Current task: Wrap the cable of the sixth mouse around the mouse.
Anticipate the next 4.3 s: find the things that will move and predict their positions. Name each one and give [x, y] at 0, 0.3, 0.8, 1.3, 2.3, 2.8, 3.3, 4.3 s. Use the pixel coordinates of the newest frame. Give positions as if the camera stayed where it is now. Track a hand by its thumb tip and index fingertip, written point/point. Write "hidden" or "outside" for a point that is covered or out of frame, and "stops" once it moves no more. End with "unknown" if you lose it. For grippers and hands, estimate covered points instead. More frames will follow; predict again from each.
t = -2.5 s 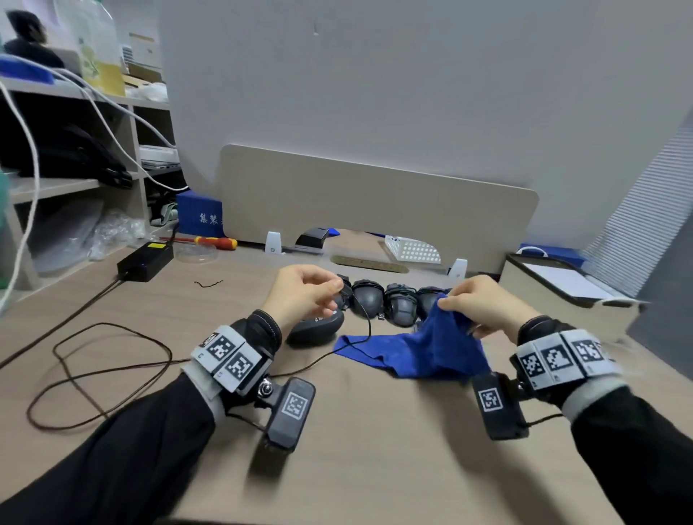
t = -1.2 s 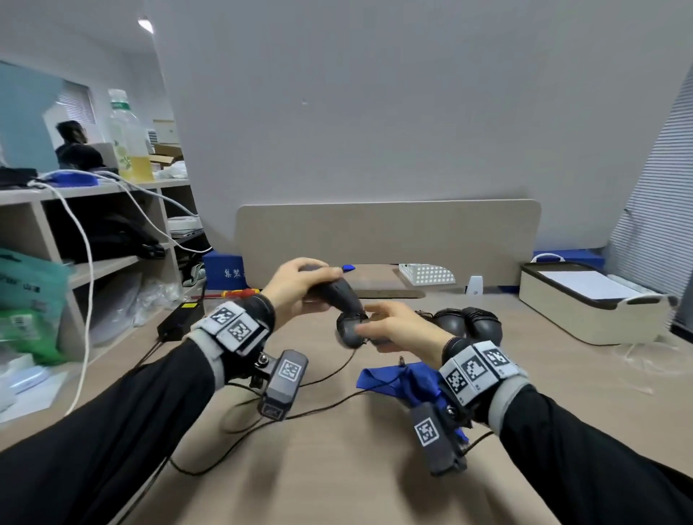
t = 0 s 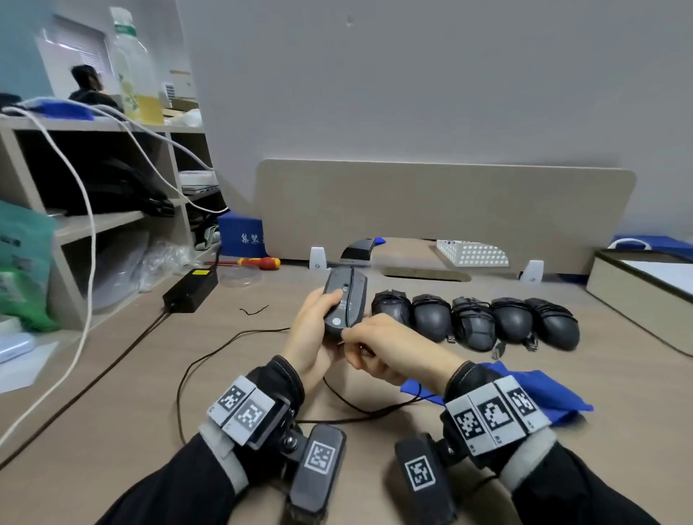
black wired mouse: [344, 299] [359, 298] [336, 290] [390, 357] [352, 317] [380, 359] [370, 357] [373, 319]
left hand: [341, 292]/[351, 290] [365, 301]/[363, 290] [331, 283]/[327, 263] [395, 357]/[399, 336] [346, 309]/[344, 306] [370, 349]/[378, 333] [369, 348]/[362, 336] [354, 310]/[364, 309]
right hand: [348, 336]/[362, 362] [348, 347]/[363, 371] [380, 325]/[380, 344] [395, 319]/[416, 334] [363, 353]/[357, 380] [401, 358]/[412, 360] [394, 328]/[389, 323] [365, 354]/[389, 372]

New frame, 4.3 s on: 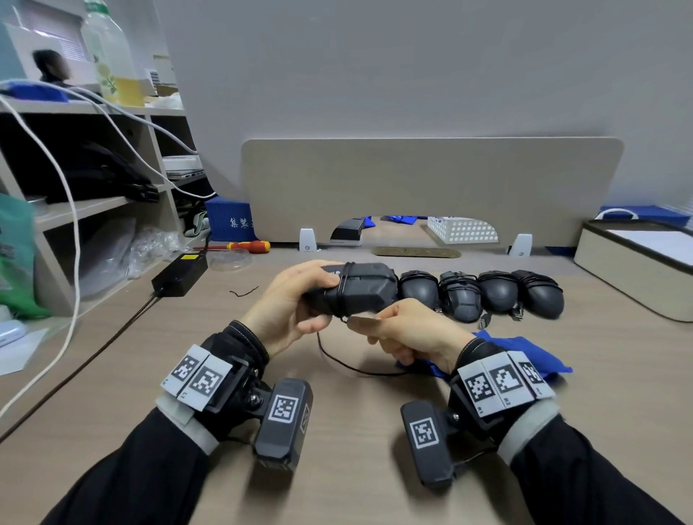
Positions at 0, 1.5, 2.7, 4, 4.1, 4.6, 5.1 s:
black wired mouse: [354, 289] [323, 270] [321, 275] [328, 291] [323, 280] [362, 292] [356, 310]
left hand: [336, 281]/[348, 281] [306, 263]/[309, 264] [307, 269]/[306, 271] [324, 283]/[319, 280] [314, 274]/[314, 275] [343, 283]/[356, 280] [345, 300]/[343, 294]
right hand: [349, 324]/[373, 341] [348, 334]/[346, 352] [343, 309]/[334, 330] [356, 293]/[348, 313] [349, 305]/[341, 328] [367, 318]/[370, 338] [381, 277]/[383, 296]

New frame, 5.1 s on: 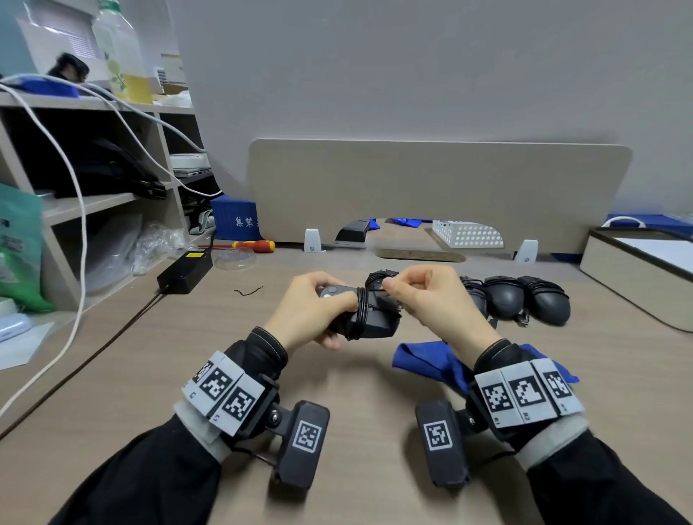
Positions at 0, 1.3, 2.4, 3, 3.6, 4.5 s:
black wired mouse: [363, 312] [343, 285] [365, 293] [352, 291] [365, 301] [375, 308]
left hand: [352, 301]/[350, 295] [349, 287]/[338, 261] [367, 305]/[383, 281] [351, 295]/[355, 278] [368, 308]/[376, 292] [375, 318]/[372, 293]
right hand: [389, 280]/[390, 299] [413, 253]/[404, 246] [384, 279]/[390, 289] [391, 275]/[379, 283] [389, 281]/[390, 288] [383, 272]/[392, 267]

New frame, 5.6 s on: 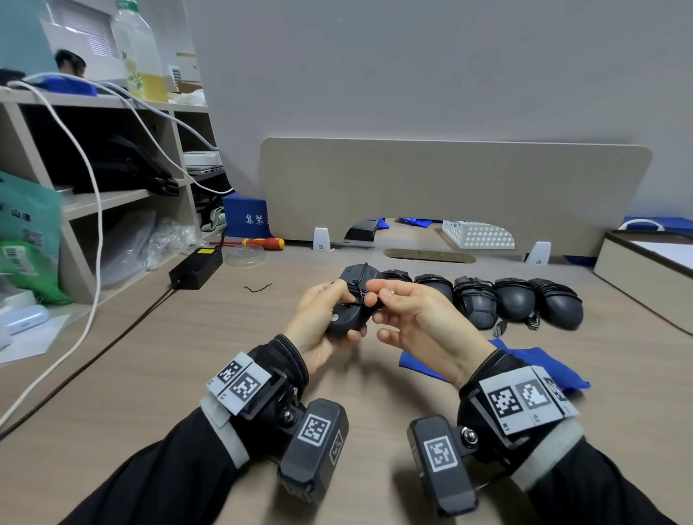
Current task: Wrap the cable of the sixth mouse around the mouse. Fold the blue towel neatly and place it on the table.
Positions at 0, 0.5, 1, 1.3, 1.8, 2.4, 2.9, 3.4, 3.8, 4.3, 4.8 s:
black wired mouse: [354, 298] [363, 292] [341, 304] [358, 294] [362, 282] [359, 292] stops
blue towel: [520, 366] [520, 366] [520, 366] [520, 366] [520, 366] [491, 385] [475, 309] [496, 312] [450, 309] [426, 317] [423, 333]
left hand: [349, 302]/[358, 291] [346, 286]/[369, 274] [372, 294]/[343, 285] [374, 298]/[348, 283] [375, 288]/[356, 267] [459, 383]/[478, 348] [444, 234]/[446, 235] [434, 220]/[436, 216] [367, 198]/[362, 206] [357, 178]/[344, 190] [339, 274]/[340, 275]
right hand: [378, 296]/[363, 288] [391, 308]/[378, 286] [365, 330]/[363, 318] [377, 320]/[365, 311] [399, 311]/[385, 304] [503, 382]/[486, 356] [524, 245]/[525, 267] [518, 243]/[526, 220] [573, 218]/[573, 235] [585, 173]/[594, 187] [540, 291]/[535, 284]

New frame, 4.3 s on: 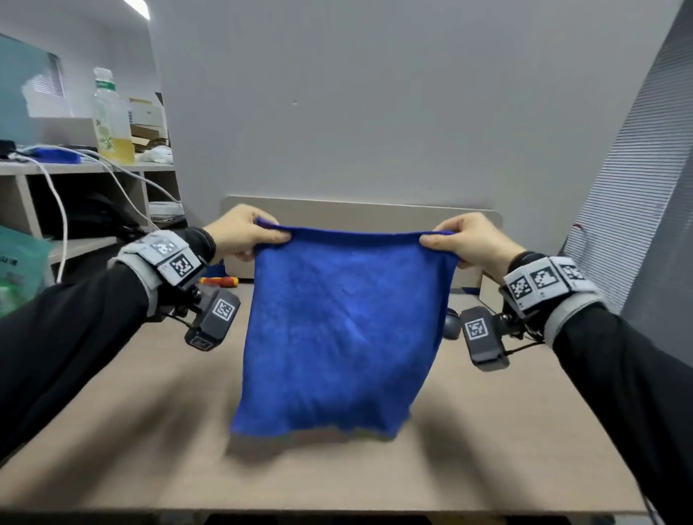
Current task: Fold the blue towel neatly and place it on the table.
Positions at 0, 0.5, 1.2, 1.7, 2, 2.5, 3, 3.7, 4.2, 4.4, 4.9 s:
blue towel: [341, 330] [345, 345] [345, 366] [350, 347] [350, 361] [352, 405] stops
left hand: [292, 239]/[284, 246] [282, 304]/[283, 304] [283, 383]/[280, 372] [284, 322]/[283, 322] [272, 326]/[271, 330] [288, 373]/[287, 365] [279, 356]/[277, 356] [284, 361]/[281, 361] [287, 362]/[290, 349] [286, 362]/[285, 360] [283, 357]/[277, 359]
right hand: [420, 239]/[427, 247] [416, 310]/[413, 305] [411, 390]/[413, 379] [423, 329]/[424, 337] [423, 330]/[422, 334] [425, 378]/[426, 377] [426, 386]/[427, 380] [425, 389]/[428, 381] [430, 387]/[431, 377] stops

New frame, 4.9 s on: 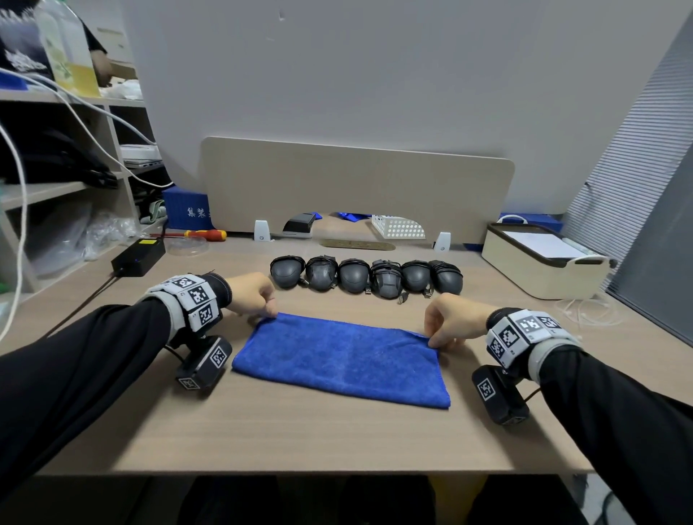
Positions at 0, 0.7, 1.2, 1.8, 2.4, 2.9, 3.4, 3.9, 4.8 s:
blue towel: [344, 358] [345, 359] [343, 357] [343, 354] [348, 279] [361, 364] [360, 363] [346, 332] [340, 315]
left hand: [274, 313]/[267, 315] [273, 318]/[273, 315] [270, 311]/[273, 309] [280, 308]/[277, 308] [252, 232]/[251, 230] [282, 317]/[273, 313] [289, 313]/[282, 308] [345, 269]/[347, 271] [350, 257]/[346, 257]
right hand: [433, 344]/[434, 339] [432, 343]/[433, 338] [431, 339]/[430, 335] [422, 335]/[428, 331] [451, 260]/[456, 248] [438, 330]/[436, 326] [435, 323]/[438, 322] [354, 263]/[353, 265] [369, 248]/[361, 240]

